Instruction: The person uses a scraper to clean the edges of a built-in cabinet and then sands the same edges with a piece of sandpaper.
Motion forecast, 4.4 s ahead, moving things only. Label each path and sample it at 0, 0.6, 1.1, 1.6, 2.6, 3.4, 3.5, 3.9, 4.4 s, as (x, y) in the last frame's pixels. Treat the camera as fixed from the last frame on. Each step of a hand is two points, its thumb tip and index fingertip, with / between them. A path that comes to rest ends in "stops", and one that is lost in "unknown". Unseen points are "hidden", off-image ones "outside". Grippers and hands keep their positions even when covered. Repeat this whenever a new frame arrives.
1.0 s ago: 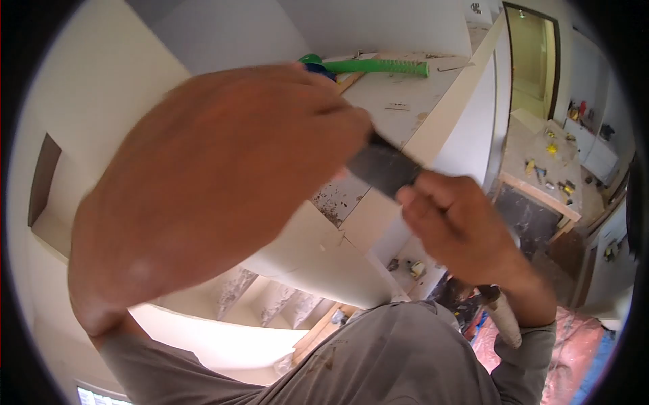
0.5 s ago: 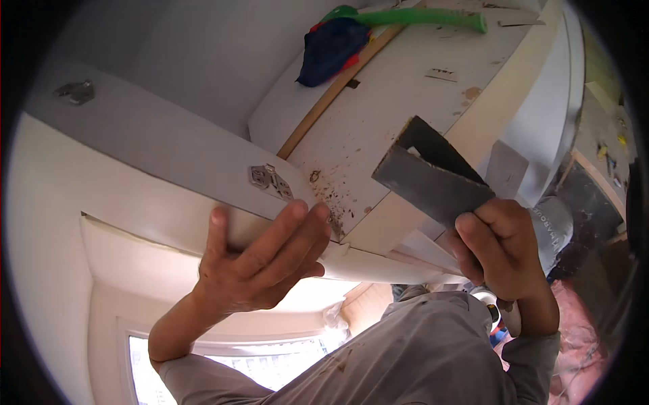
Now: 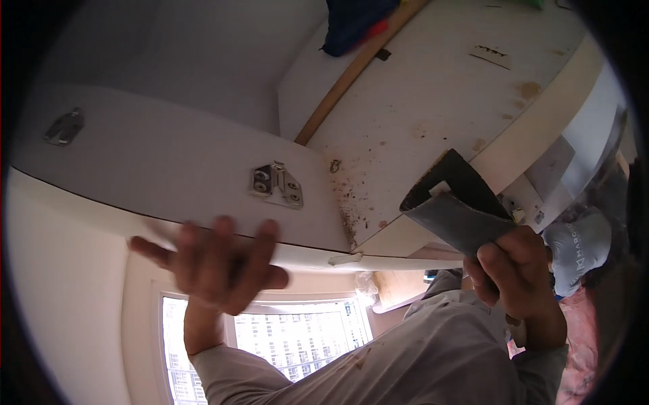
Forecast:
folded dark gray sandpaper: (454, 206) (455, 216) (454, 211) (452, 215) (372, 292) stops
left hand: (288, 280)/(272, 220) (333, 281)/(329, 247) (102, 301)/(104, 197) (30, 239)/(38, 175) (84, 208)/(52, 210) (88, 210)/(52, 222) (79, 206)/(47, 221) (43, 194)/(21, 217) (47, 195)/(31, 213)
right hand: (482, 246)/(493, 280) (481, 254)/(476, 253) (476, 240)/(494, 275) (470, 239)/(490, 271) (408, 287)/(391, 290) (407, 300)/(403, 301) (407, 301)/(402, 302) (405, 303)/(404, 307) (406, 310)/(403, 309)

